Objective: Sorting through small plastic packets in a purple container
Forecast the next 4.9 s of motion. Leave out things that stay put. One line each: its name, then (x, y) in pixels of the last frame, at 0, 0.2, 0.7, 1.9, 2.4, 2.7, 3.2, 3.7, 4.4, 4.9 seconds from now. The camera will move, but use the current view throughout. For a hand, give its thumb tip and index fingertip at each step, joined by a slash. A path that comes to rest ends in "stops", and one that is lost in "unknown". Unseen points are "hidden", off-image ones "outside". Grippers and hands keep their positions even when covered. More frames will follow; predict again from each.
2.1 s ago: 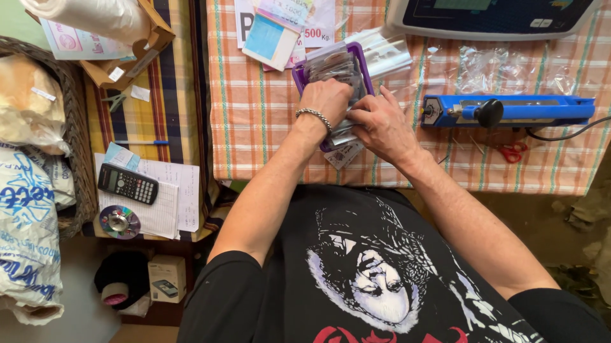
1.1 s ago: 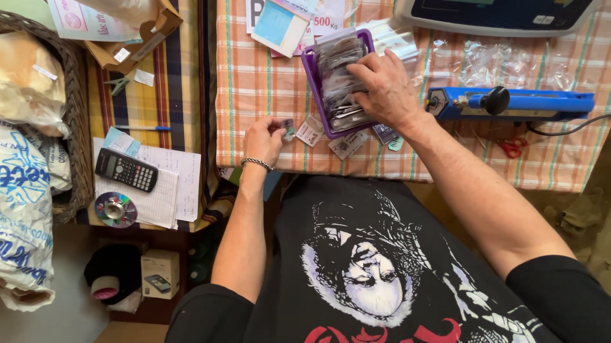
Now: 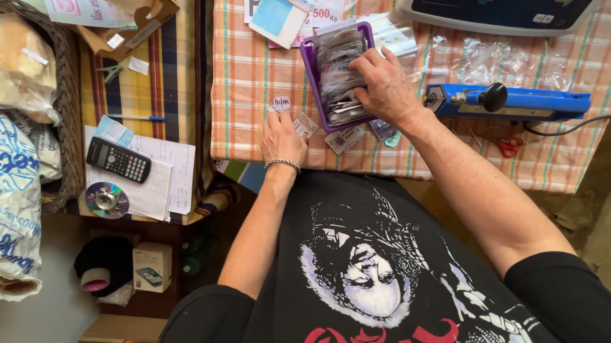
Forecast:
small pinkish printed packet: (305, 126) (302, 131) hidden (341, 160) (329, 131) (317, 73) hidden hidden hidden hidden
white printed packet: (345, 139) (345, 139) (351, 137) (350, 161) (338, 130) (325, 72) (350, 68) (352, 74) hidden hidden
left hand: (301, 139)/(289, 121) (305, 140)/(290, 129) (348, 147)/(331, 144) (333, 158)/(333, 161) (319, 132)/(321, 140) (318, 79)/(321, 82) (346, 69)/(338, 68) (342, 76)/(337, 79) (335, 84)/(332, 88) (376, 139)/(375, 139)
right hand: (356, 90)/(352, 65) (356, 91)/(353, 66) (357, 90)/(352, 66) (354, 97)/(355, 75) (355, 106)/(358, 103) (353, 107)/(357, 107) (356, 106)/(361, 108) (358, 105)/(362, 106) (358, 105)/(365, 100) (355, 90)/(357, 86)

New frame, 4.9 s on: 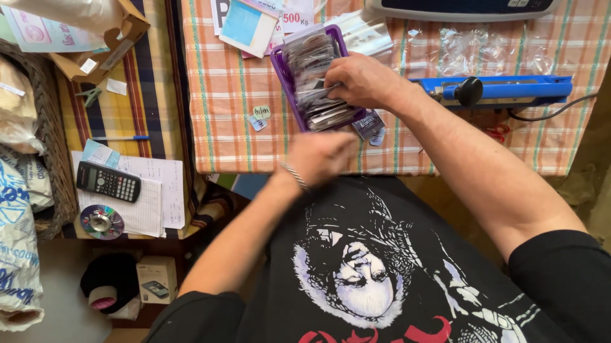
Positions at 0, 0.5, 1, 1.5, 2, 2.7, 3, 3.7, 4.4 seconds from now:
dark packet with hearts: (368, 125) (372, 128) (332, 157) (292, 75) (293, 87) (303, 79) (314, 85) (319, 105) (296, 85)
left hand: (353, 145)/(353, 144) (374, 145)/(372, 136) (322, 160)/(324, 145) (286, 82)/(288, 87) (290, 96)/(289, 98) (296, 86)/(298, 90) (303, 94)/(302, 95) (300, 106)/(309, 105) (291, 97)/(290, 91)
right hand: (328, 96)/(331, 92) (330, 99)/(331, 96) (342, 113)/(331, 98) (340, 116)/(337, 108) (337, 113)/(338, 109) (338, 118)/(343, 113) stops

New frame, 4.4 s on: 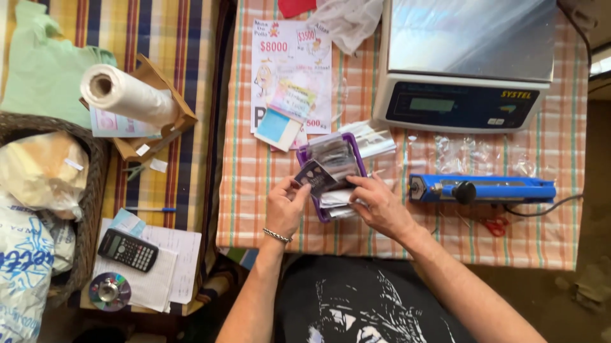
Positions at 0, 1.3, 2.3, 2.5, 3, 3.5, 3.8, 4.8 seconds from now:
dark packet with hearts: (314, 177) (287, 167) (321, 170) (335, 175) (343, 186) hidden hidden hidden
left hand: (309, 187)/(308, 182) (280, 177)/(273, 168) (311, 177)/(312, 178) (326, 178)/(325, 178) (332, 189)/(331, 190) (320, 187)/(320, 190) (326, 193)/(326, 191) (284, 200)/(280, 203)
right hand: (350, 206)/(354, 203) (350, 206)/(353, 202) (351, 206)/(353, 203) (352, 206)/(354, 203) (351, 205)/(354, 201) (377, 186)/(379, 176) (382, 232)/(391, 214) (384, 224)/(384, 220)

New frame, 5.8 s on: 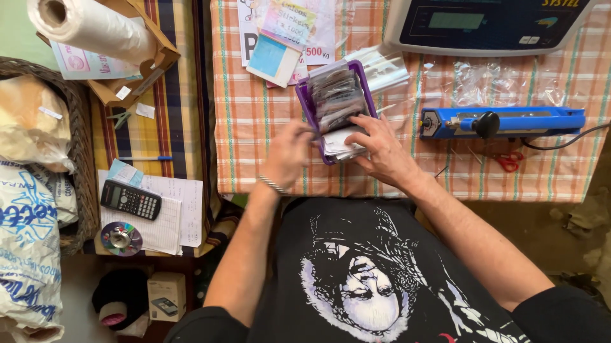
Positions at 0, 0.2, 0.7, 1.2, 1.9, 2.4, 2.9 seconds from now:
left hand: (311, 132)/(317, 136) (344, 131)/(341, 128) (331, 131)/(335, 123) (366, 155)/(354, 112) (353, 138)/(349, 67) (360, 141)/(347, 63) (331, 116)/(310, 101)
right hand: (354, 159)/(348, 143) (354, 160)/(350, 143) (356, 159)/(348, 143) (366, 137)/(396, 101) (364, 148)/(368, 127) (365, 147)/(367, 124) (366, 149)/(367, 118)

